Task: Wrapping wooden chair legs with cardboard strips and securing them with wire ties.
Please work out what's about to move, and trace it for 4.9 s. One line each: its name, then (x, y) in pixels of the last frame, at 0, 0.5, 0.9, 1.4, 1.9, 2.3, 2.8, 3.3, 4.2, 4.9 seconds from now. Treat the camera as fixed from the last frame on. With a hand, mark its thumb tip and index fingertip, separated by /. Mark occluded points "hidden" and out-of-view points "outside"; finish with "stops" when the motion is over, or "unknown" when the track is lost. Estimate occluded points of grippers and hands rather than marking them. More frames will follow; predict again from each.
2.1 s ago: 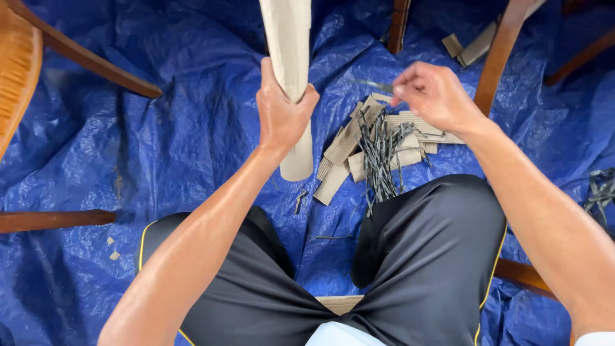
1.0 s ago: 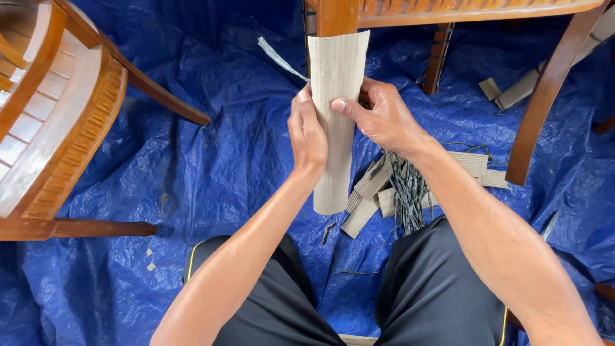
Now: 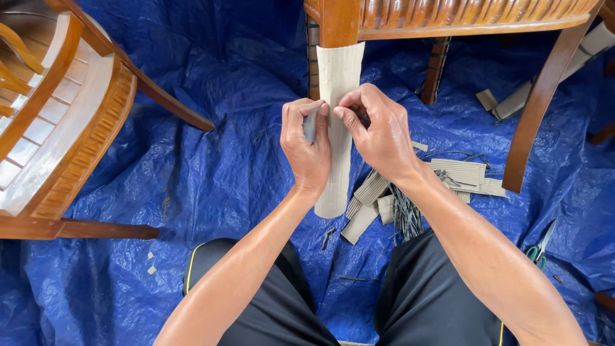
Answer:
gray plastic tie strip: (309, 123) (314, 125) (317, 121) (315, 108) (333, 112) (333, 122) (333, 102) (330, 104) (333, 107) (311, 102)
left hand: (325, 106)/(321, 106) (319, 119)/(318, 107) (316, 120)/(317, 110) (326, 127)/(332, 116) (309, 117)/(322, 98) (321, 101)/(317, 109) (289, 94)/(297, 95) (276, 89)/(286, 97) (314, 103)/(299, 105) (336, 117)/(328, 118)
right hand: (338, 108)/(348, 106) (328, 119)/(327, 105) (330, 112)/(330, 104) (332, 111)/(327, 100) (337, 106)/(331, 104) (335, 111)/(335, 106) (352, 103)/(358, 105) (357, 106)/(363, 107) (357, 109)/(359, 108) (331, 110)/(329, 100)

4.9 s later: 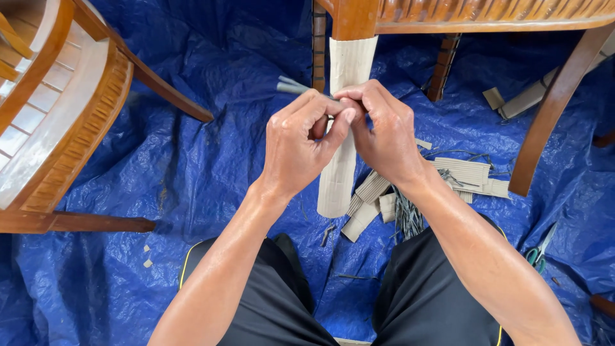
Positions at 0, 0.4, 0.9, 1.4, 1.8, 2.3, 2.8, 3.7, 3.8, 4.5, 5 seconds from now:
gray plastic tie strip: (325, 96) (360, 113) (369, 101) (367, 87) (363, 84) (351, 81) (356, 81) (343, 98) stops
left hand: (351, 113)/(343, 113) (352, 98)/(349, 69) (342, 102)/(345, 87) (344, 107)/(344, 96) (345, 104)/(344, 96) (342, 105)/(342, 96) (343, 107)/(341, 98) (334, 106)/(337, 89) (326, 96)/(322, 73) (344, 118)/(336, 107) (340, 123)/(335, 115)
right hand: (346, 105)/(344, 95) (364, 102)/(349, 93) (351, 101)/(355, 96) (353, 98)/(366, 95) (351, 98)/(361, 98) (352, 104)/(353, 91) (354, 101)/(353, 94) (355, 108)/(356, 84) (353, 109)/(353, 88) (358, 101)/(358, 85) (341, 103)/(340, 95)

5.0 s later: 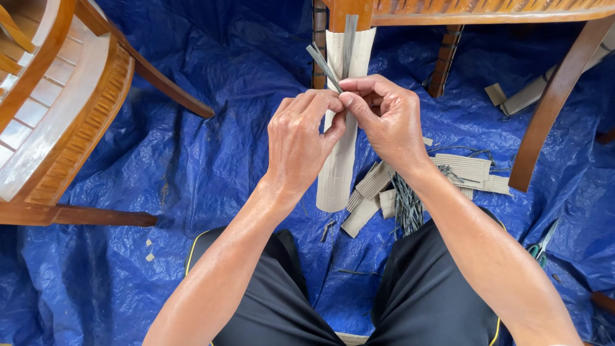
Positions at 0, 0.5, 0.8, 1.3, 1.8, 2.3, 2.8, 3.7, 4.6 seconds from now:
gray plastic tie strip: hidden hidden hidden hidden hidden hidden (429, 199) (317, 119) (335, 134)
left hand: (341, 116)/(337, 107) (338, 115)/(334, 111) (323, 118)/(313, 112) (314, 103)/(307, 93) (297, 86)/(295, 65) (304, 68)/(292, 72) (286, 68)/(280, 57) (315, 125)/(315, 121) (325, 147)/(319, 145)
right hand: (343, 95)/(342, 87) (344, 98)/(349, 95) (372, 75)/(376, 79) (382, 70)/(384, 81) (406, 95)/(409, 99) (408, 202)/(410, 204) (421, 199)/(433, 198) (375, 121)/(365, 120) (356, 130)/(349, 123)

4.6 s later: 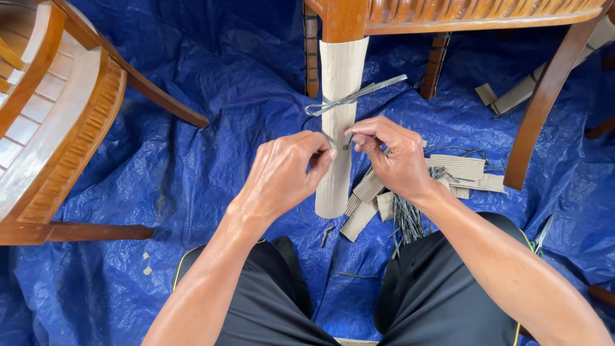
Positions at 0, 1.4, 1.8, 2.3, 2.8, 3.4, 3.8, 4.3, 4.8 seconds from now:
gray plastic tie strip: (338, 142) (347, 155) (335, 136) (342, 137) (319, 142) (321, 143) (312, 148) (313, 146) (317, 137)
left hand: (329, 156)/(323, 154) (334, 126)/(332, 145) (314, 128)/(314, 135) (296, 119)/(304, 122) (330, 149)/(327, 146) (311, 145)/(310, 143) (309, 144)/(314, 132) (324, 138)/(317, 135) (319, 125)/(321, 119)
right hand: (358, 138)/(351, 132) (349, 147)/(344, 141) (351, 148)/(354, 142) (363, 138)/(366, 139) (331, 132)/(333, 128) (327, 134)/(328, 133) (328, 141)/(327, 138) (330, 139)/(332, 131) (330, 130)/(335, 123)

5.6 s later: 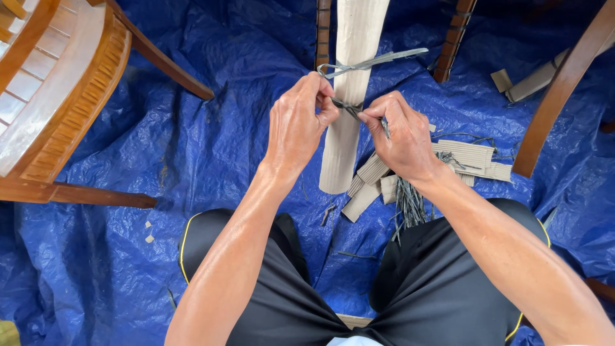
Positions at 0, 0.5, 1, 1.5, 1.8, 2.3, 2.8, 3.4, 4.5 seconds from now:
gray plastic tie strip: hidden hidden hidden hidden (421, 180) (324, 114) (374, 138) (349, 142) (349, 141)
left hand: (330, 105)/(323, 95) (321, 103)/(324, 95) (317, 98)/(317, 88) (314, 101)/(315, 91) (305, 103)/(306, 93) (317, 121)/(326, 97) (320, 137)/(315, 141) (356, 171)/(350, 170) (337, 125)/(346, 138)
right hand: (362, 116)/(371, 113) (403, 142)/(408, 140) (403, 201)/(416, 192) (398, 195)/(401, 190) (404, 188)/(408, 189) (352, 124)/(342, 117) (389, 153)/(394, 156) (356, 148)/(362, 141) (364, 153)/(359, 146)

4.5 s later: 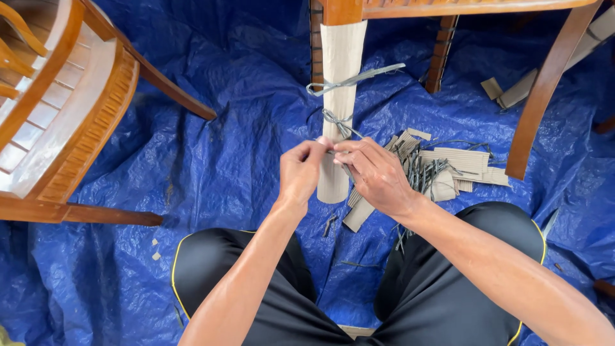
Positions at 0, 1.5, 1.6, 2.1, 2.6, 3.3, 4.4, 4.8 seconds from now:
left hand: (323, 139)/(333, 151) (337, 167)/(335, 164) (341, 166)/(338, 163) (321, 143)/(327, 136) (330, 149)/(328, 145) (332, 149)/(331, 137) (327, 146)/(329, 136) (326, 143)/(327, 134)
right hand: (347, 164)/(342, 157) (338, 150)/(339, 145) (337, 146)/(342, 141) (332, 152)/(335, 149) (345, 154)/(339, 144) (343, 148)/(343, 140) stops

